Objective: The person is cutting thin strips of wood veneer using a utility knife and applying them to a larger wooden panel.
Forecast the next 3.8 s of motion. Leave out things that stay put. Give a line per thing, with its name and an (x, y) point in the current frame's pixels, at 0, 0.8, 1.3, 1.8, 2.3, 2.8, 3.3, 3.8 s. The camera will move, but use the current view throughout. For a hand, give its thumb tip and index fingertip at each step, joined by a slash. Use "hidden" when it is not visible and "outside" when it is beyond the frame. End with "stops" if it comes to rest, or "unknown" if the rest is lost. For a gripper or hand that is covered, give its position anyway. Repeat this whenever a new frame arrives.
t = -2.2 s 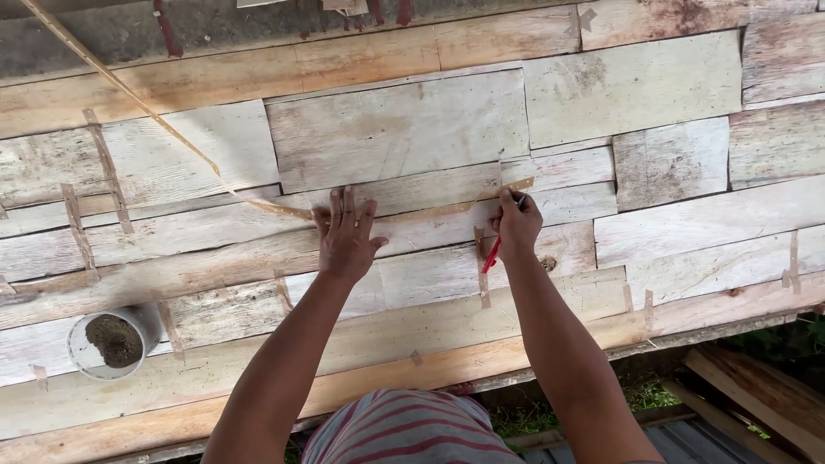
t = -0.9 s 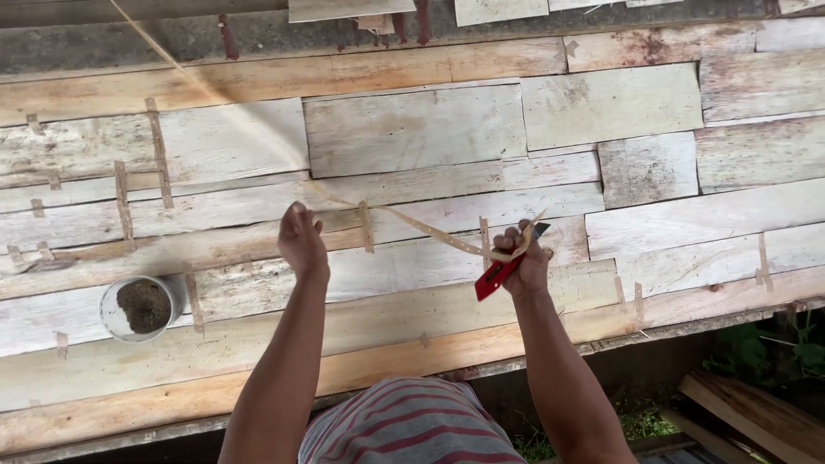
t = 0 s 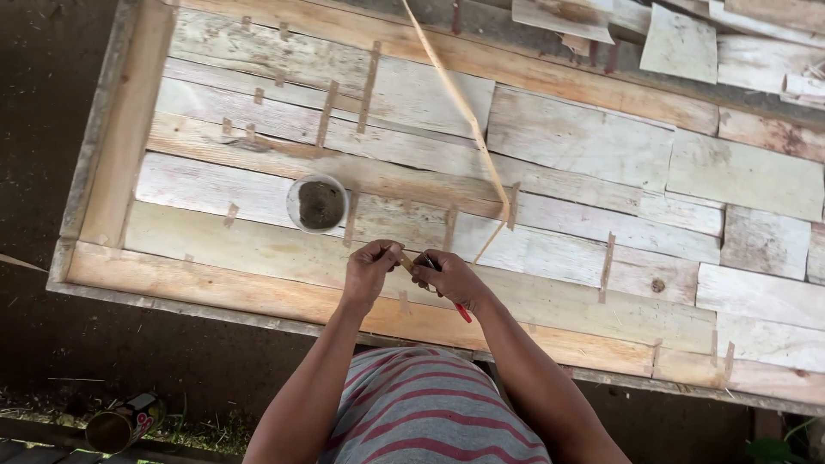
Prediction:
red utility knife: (454, 300) (377, 262) (423, 287) (431, 295) (406, 276) (406, 275) (413, 278) (460, 303)
long tan strip of veneer tape: (482, 144) (432, 153) (444, 154) (443, 161) (437, 158) (439, 158) (436, 155) (428, 166)
left hand: (399, 247)/(401, 249) (296, 208)/(301, 205) (328, 214)/(330, 213) (324, 191)/(321, 181) (344, 205)/(338, 191) (376, 255)/(372, 220) stops
right hand: (410, 271)/(414, 273) (364, 269)/(370, 265) (394, 248)/(400, 249) (399, 256)/(403, 260) (377, 235)/(386, 235) (376, 225)/(389, 227) (379, 228)/(386, 236) (426, 264)/(432, 272)

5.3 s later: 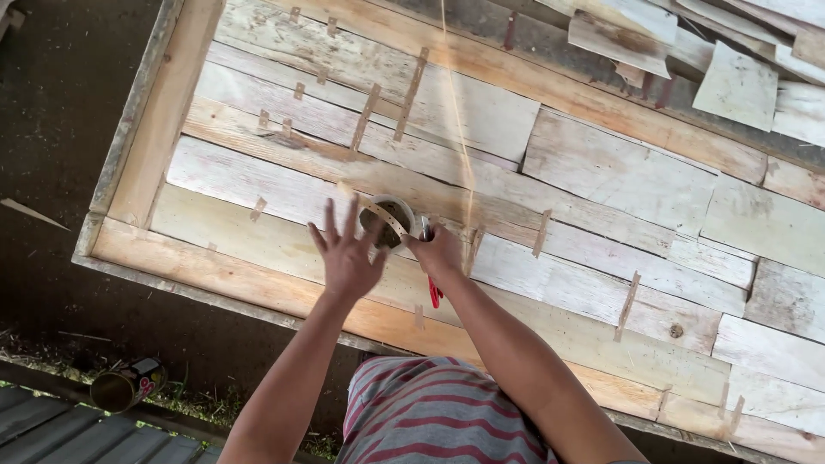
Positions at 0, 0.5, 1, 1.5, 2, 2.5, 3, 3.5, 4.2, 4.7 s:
red utility knife: (432, 281) (433, 283) (462, 294) (504, 293) (515, 238) (519, 203) (519, 205) (519, 205) (520, 205) (520, 212)
long tan strip of veneer tape: (465, 161) (469, 169) (475, 163) (482, 134) (478, 92) (470, 70) (471, 75) (469, 77) (471, 84) (476, 89)
left hand: (386, 244)/(385, 216) (405, 269)/(402, 227) (423, 255)/(414, 213) (508, 176)/(500, 166) (541, 105)/(538, 100) (547, 88)/(548, 87) (545, 91)/(546, 90) (541, 97)/(542, 92) (539, 93)/(544, 90) (551, 136)/(562, 107)
right hand: (403, 239)/(421, 243) (401, 235)/(418, 241) (442, 251)/(444, 253) (505, 249)/(503, 251) (522, 198)/(521, 203) (528, 166)/(527, 171) stops

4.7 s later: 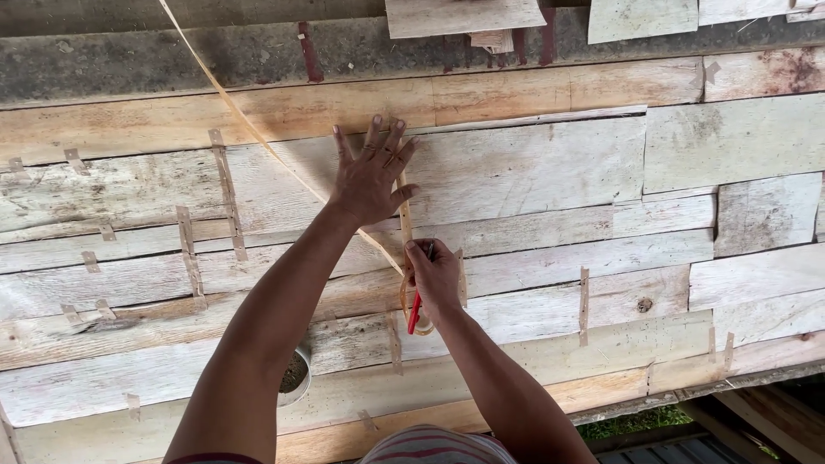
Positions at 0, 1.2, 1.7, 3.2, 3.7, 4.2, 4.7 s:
red utility knife: (416, 303) (434, 303) (441, 272) (465, 296) (432, 256) (417, 184) (420, 169)
left hand: (419, 186)/(418, 139) (424, 215)/(416, 138) (423, 215)/(416, 139) (420, 237)/(416, 142) (414, 230)/(392, 165) (411, 249)/(411, 217) (410, 252)/(411, 220)
right hand: (405, 242)/(406, 248) (404, 247)/(414, 254) (413, 260)/(415, 236) (414, 266)/(404, 245) (421, 257)/(422, 247) (403, 196)/(420, 192) (406, 179)/(419, 185)

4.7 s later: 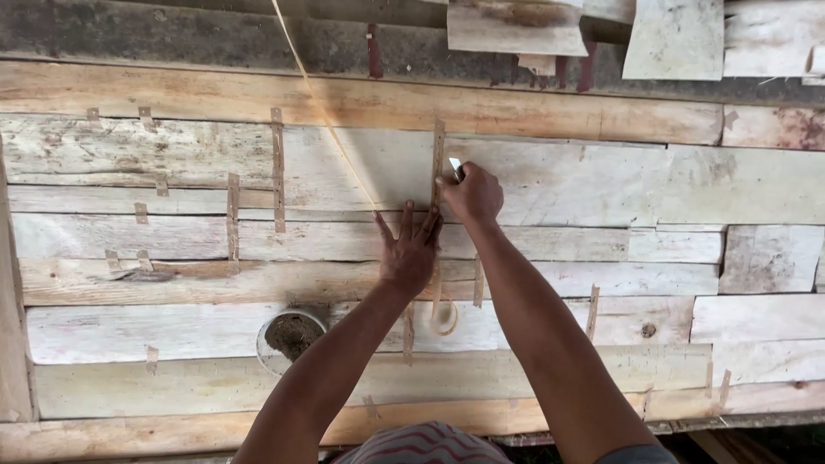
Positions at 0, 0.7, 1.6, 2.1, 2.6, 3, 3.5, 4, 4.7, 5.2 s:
red utility knife: (458, 171) (462, 118) (453, 171) (451, 188) (483, 225) (505, 254) (476, 288) (451, 205) (470, 245) (463, 238)
long tan strip of veneer tape: (351, 165) (337, 138) (349, 160) (353, 171) stops
left hand: (436, 249)/(442, 219) (436, 246)/(440, 216) (434, 251)/(440, 219) (433, 256)/(437, 224) (435, 259)/(438, 229) (435, 263)/(434, 234) (423, 255)/(427, 241) (424, 241)/(421, 206) stops
right hand: (444, 179)/(454, 187) (437, 118)/(459, 134) (435, 183)/(456, 181) (441, 205)/(455, 200) (449, 210)/(463, 212) (445, 236)/(449, 232) (439, 257)/(458, 253) (435, 212)/(450, 216) (440, 215)/(456, 215) (433, 212)/(452, 213)

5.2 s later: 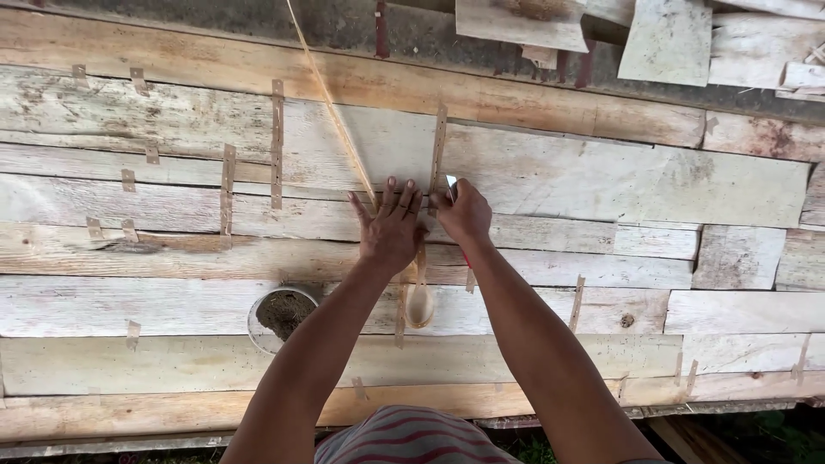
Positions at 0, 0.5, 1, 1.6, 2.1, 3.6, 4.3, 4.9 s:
red utility knife: (459, 226) (465, 269) (457, 293) (435, 340) (399, 358) (393, 334) (386, 302) (386, 301)
long tan strip of veneer tape: (353, 155) (351, 149) (354, 159) (331, 185) (336, 215) (349, 215) (329, 156) (324, 155)
left hand: (421, 230)/(420, 194) (433, 246)/(421, 195) (425, 232)/(420, 196) (376, 262)/(371, 254) (345, 285)/(345, 282) (345, 309)/(328, 276) (382, 263)/(391, 199) (384, 261)/(396, 204)
right hand: (430, 197)/(449, 200) (440, 225)/(448, 225) (431, 247)/(438, 244) (406, 292)/(411, 286) (356, 315)/(362, 311) (403, 273)/(398, 280) (395, 230)/(391, 240) (394, 233)/(390, 243)

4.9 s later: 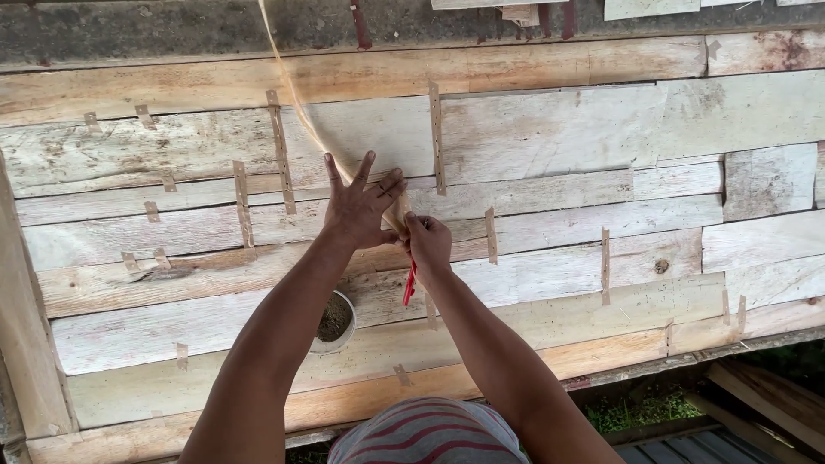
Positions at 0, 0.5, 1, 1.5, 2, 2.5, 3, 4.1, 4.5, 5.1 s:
red utility knife: (411, 280) (414, 278) (459, 217) (492, 199) (423, 230) (432, 236) (482, 320) (626, 310) (683, 244) (656, 154)
long tan strip of veneer tape: (325, 148) (317, 146) (313, 150) (309, 151) (310, 144) (308, 134) (345, 137) (467, 193) (514, 174) (505, 154)
left hand: (402, 241)/(403, 184) (399, 253)/(406, 191) (400, 260)/(411, 203) (396, 264)/(410, 205) (397, 256)/(407, 178) (419, 245)/(406, 181) (469, 239)/(448, 210) (615, 276)/(596, 260) (639, 198)/(633, 165) (627, 159)/(618, 110)
right hand: (406, 213)/(405, 224) (409, 214)/(408, 225) (431, 200)/(434, 204) (429, 195)/(430, 197) (414, 238)/(424, 232) (421, 238)/(429, 237) (465, 272)/(471, 277) (637, 266)/(627, 267) (672, 216)/(661, 208) (653, 157)/(648, 150)

